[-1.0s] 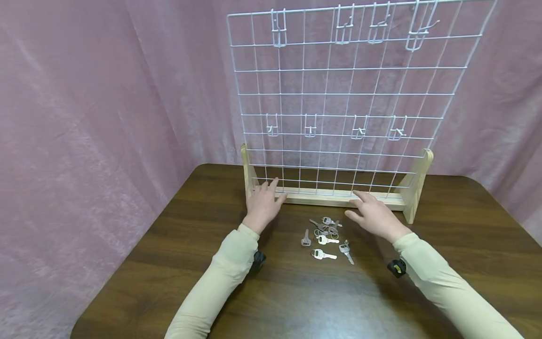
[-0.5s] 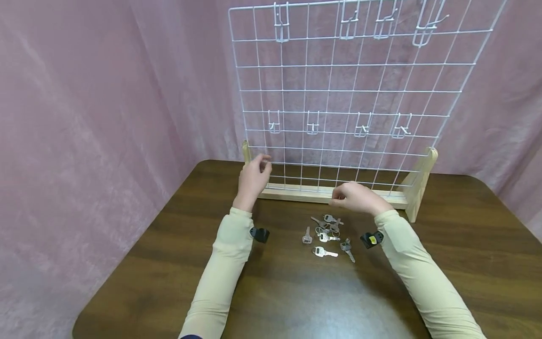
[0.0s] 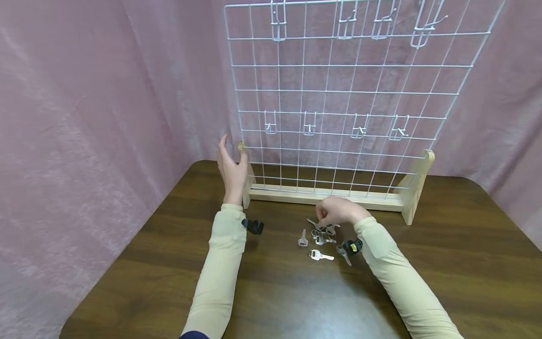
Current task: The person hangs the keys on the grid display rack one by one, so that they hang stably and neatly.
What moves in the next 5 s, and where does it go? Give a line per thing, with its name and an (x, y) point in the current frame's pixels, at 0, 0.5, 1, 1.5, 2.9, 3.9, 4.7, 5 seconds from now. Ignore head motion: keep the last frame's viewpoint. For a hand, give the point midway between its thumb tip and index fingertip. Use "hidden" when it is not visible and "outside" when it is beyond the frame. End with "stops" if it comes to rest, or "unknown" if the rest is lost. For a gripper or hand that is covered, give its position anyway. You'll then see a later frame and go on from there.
silver key with ring: (315, 225) (313, 223) (314, 225) (314, 226) (329, 210) (330, 187) stops
left hand: (234, 143) (239, 147) (244, 149) (241, 150) stops
right hand: (318, 223) (316, 228) (321, 231) (322, 230) (324, 204) (329, 176) (326, 171) (325, 169)

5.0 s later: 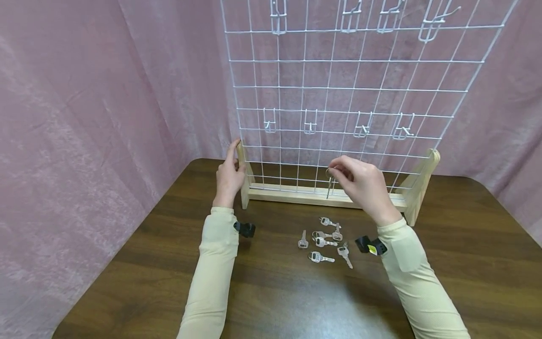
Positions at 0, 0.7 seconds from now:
silver key with ring: (329, 186) (326, 147)
right hand: (327, 169) (323, 135)

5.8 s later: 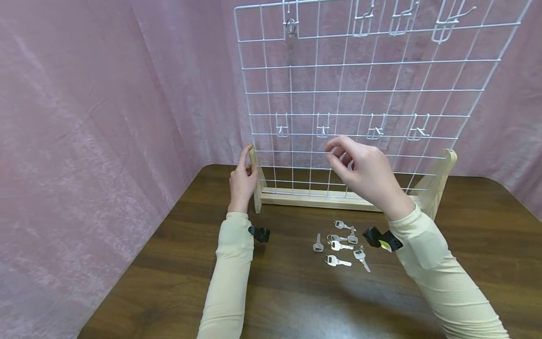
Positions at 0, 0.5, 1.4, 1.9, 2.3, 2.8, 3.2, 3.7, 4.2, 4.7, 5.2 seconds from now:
silver key with ring: (340, 246) (340, 246) (340, 246) (340, 246) (343, 245) (344, 245) (342, 243) (339, 212) (343, 195) (347, 191) (353, 186)
right hand: (326, 155) (330, 180) (325, 206) (325, 240) (328, 242) (331, 242) (332, 236) (335, 208) (343, 187) (345, 182) (351, 175)

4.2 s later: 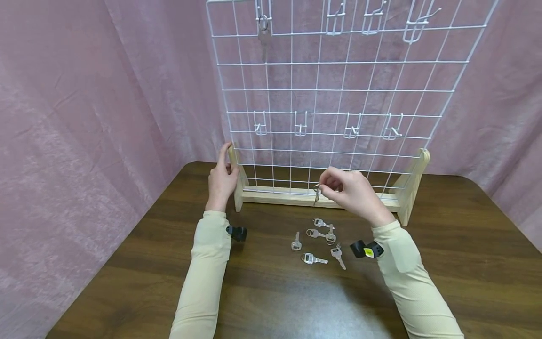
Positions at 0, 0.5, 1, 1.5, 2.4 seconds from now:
silver key with ring: (317, 195) (320, 191) (325, 186) (328, 178) (323, 175)
right hand: (319, 186) (321, 181) (327, 174) (333, 167) (329, 159)

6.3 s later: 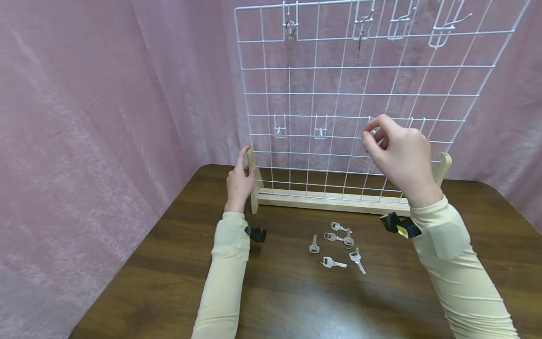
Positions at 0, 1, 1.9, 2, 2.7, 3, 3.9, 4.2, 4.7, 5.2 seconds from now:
silver key with ring: (335, 237) (335, 237) (335, 237) (335, 237) (335, 237) (334, 236) (335, 234) (340, 223) (351, 213) (360, 195)
right hand: (363, 132) (348, 180) (325, 229) (322, 232) (324, 236) (328, 233) (333, 223) (338, 213) (347, 199) (356, 183)

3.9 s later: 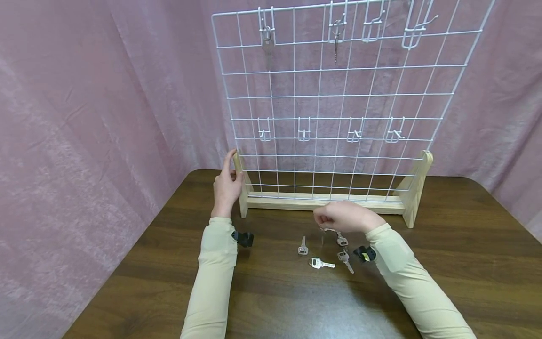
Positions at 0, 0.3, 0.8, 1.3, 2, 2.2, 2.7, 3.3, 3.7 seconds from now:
silver key with ring: (323, 235) (327, 224) (337, 214) (344, 196) (349, 187) (348, 187) (338, 191) (350, 155) (352, 92)
right hand: (320, 225) (325, 214) (333, 200) (341, 183) (349, 170) (348, 171) (338, 175) (349, 140) (354, 72)

